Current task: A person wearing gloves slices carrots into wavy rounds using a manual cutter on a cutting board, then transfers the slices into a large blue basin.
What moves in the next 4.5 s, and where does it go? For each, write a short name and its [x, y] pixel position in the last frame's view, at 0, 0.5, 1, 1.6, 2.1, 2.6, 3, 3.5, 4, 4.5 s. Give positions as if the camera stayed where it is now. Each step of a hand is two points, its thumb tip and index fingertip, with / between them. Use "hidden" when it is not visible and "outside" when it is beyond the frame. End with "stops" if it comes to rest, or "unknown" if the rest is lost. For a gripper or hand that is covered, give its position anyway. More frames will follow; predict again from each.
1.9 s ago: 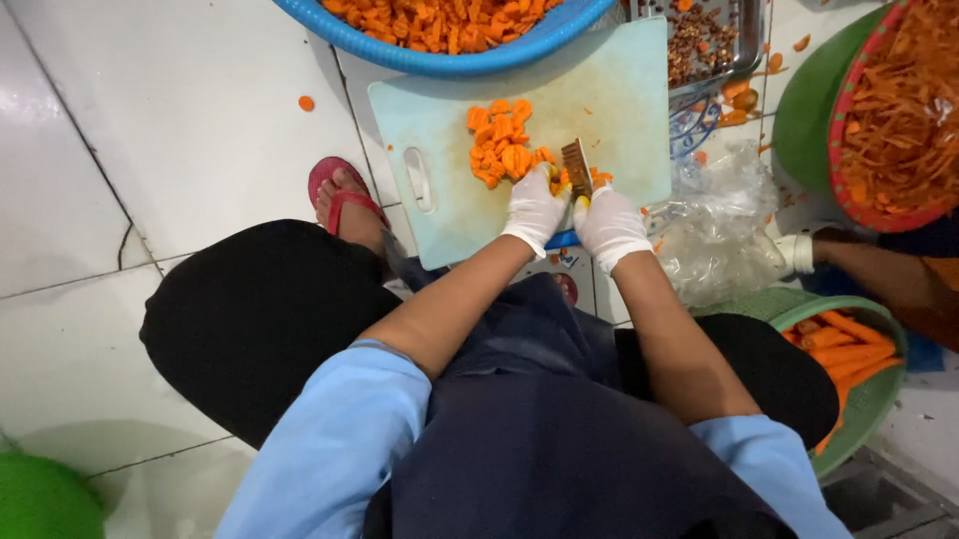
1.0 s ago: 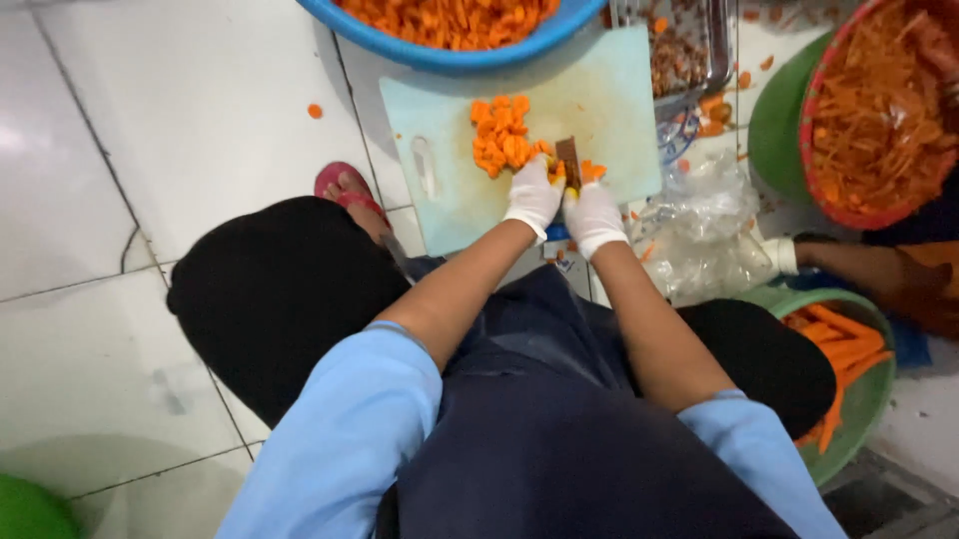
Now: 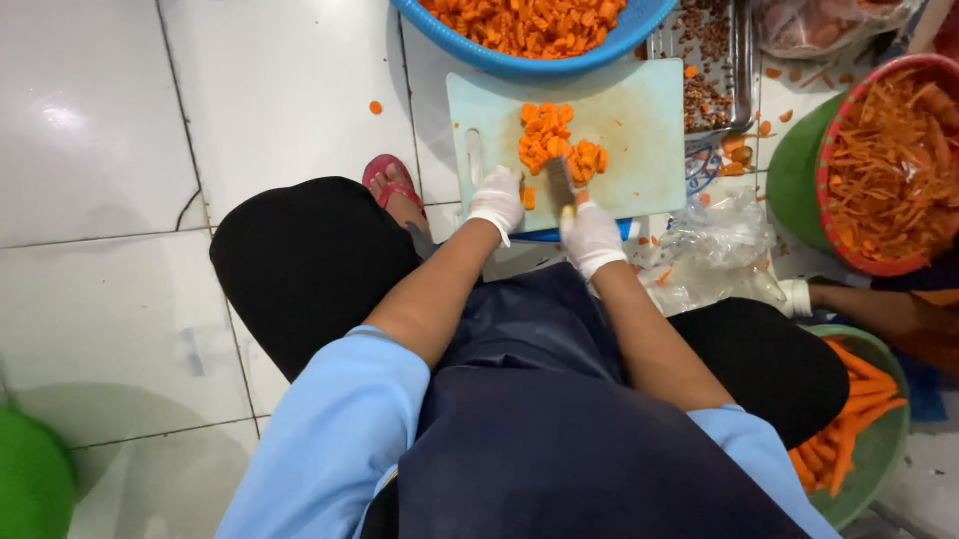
pale blue cutting board: [569, 145] [569, 145] [569, 145] [566, 154] [604, 176] outside outside outside outside [607, 33]
wavy metal crinkle cutter: [560, 183] [533, 182] [530, 182] [678, 136] [725, 136] outside outside outside outside [839, 138]
pile of wavy carrot slices: [556, 142] [559, 136] [559, 136] [553, 154] [598, 168] outside outside hidden hidden hidden
left hand: [516, 199]/[520, 184] [514, 190]/[514, 186] [523, 189]/[517, 183] [475, 165]/[442, 151] [545, 212]/[530, 214] outside outside outside outside [509, 60]/[514, 70]
right hand: [563, 203]/[577, 214] [540, 207]/[554, 200] [541, 206]/[557, 189] [670, 163]/[684, 160] [719, 163]/[727, 170] outside outside/[575, 8] outside outside/[691, 3] [836, 174]/[842, 166]

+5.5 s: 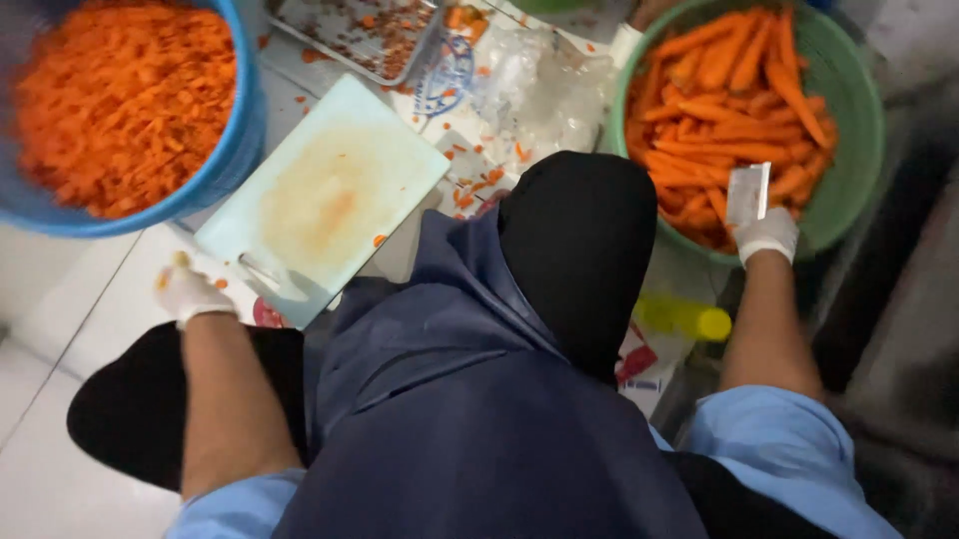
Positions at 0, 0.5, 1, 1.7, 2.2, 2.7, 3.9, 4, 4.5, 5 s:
wavy metal crinkle cutter: [748, 193] [744, 173] [445, 215] [363, 243] [338, 172] [333, 182] [381, 42] outside [366, 176] [358, 175]
long peeled carrot: hidden hidden [453, 206] [253, 209] [308, 235] [305, 237] [319, 242] stops
left hand: [174, 255]/[173, 257] outside [386, 179]/[460, 199] [267, 202]/[246, 203] [330, 224]/[306, 213] [325, 227]/[298, 215] [340, 233]/[318, 219] stops
right hand: [734, 228]/[760, 225] [735, 201]/[747, 208] [441, 232]/[446, 215] [381, 245]/[393, 232] [359, 190]/[373, 174] [356, 204]/[364, 178] [405, 92]/[410, 67] outside [383, 199]/[397, 182] [373, 195]/[393, 179]

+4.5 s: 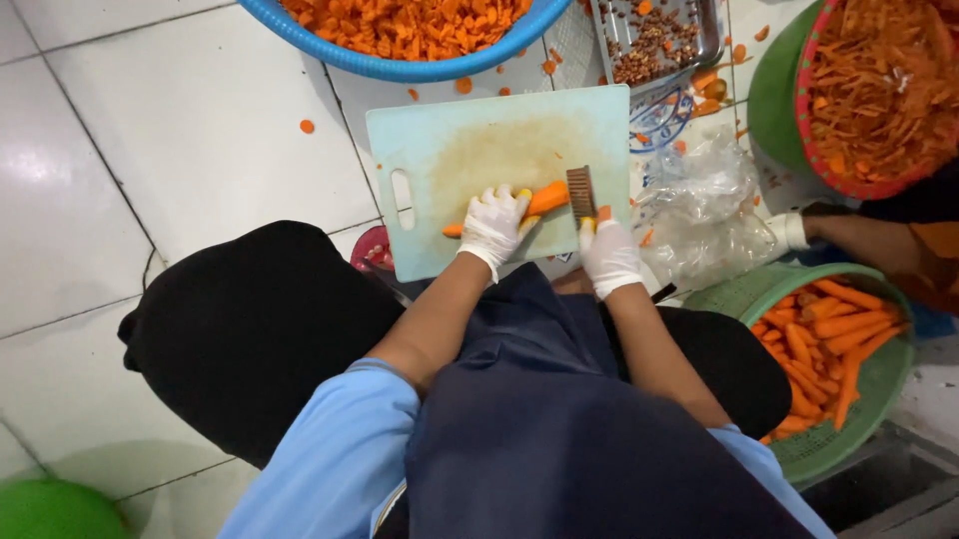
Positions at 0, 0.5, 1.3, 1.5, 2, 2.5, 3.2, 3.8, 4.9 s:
wavy metal crinkle cutter: [581, 193] [580, 189] [576, 187] [577, 185] [577, 182] [578, 187] [577, 187] [577, 191] [562, 186]
right hand: [583, 223]/[599, 217] [584, 217]/[601, 214] [579, 217]/[596, 210] [579, 214]/[598, 209] [576, 210]/[593, 207] [578, 216]/[599, 209] [578, 217]/[598, 209] [580, 222]/[598, 212] [563, 211]/[582, 214]

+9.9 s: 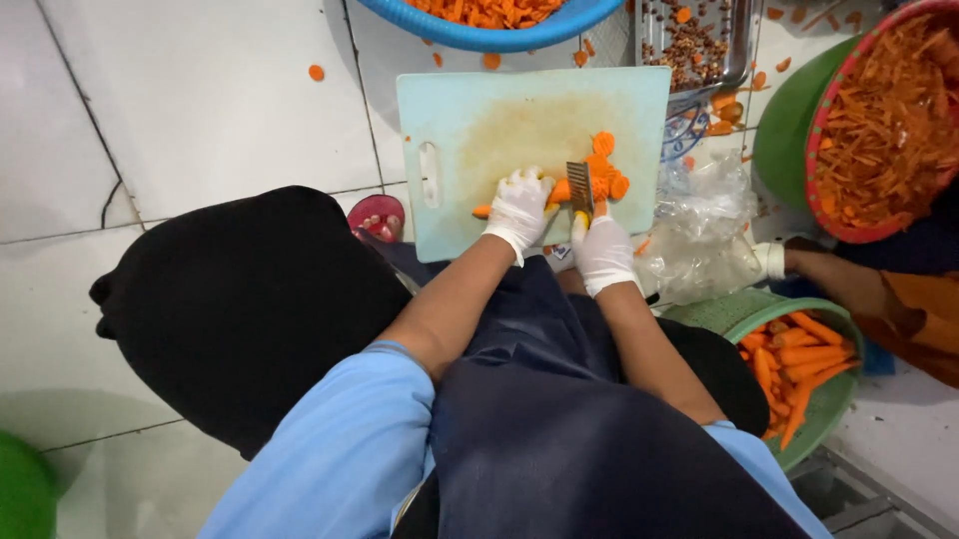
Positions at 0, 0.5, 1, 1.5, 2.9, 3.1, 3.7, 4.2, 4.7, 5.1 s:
wavy metal crinkle cutter: [580, 187] [581, 182] [570, 181] [569, 185] [579, 179] [579, 181] [574, 179] [578, 174] [565, 175] [559, 176]
right hand: [578, 218]/[596, 216] [576, 210]/[590, 222] [570, 209]/[589, 207] [568, 217]/[585, 223] [579, 209]/[595, 217] [579, 210]/[596, 209] [574, 207]/[591, 214] [577, 204]/[596, 200] [568, 203]/[585, 199] [561, 204]/[581, 201]

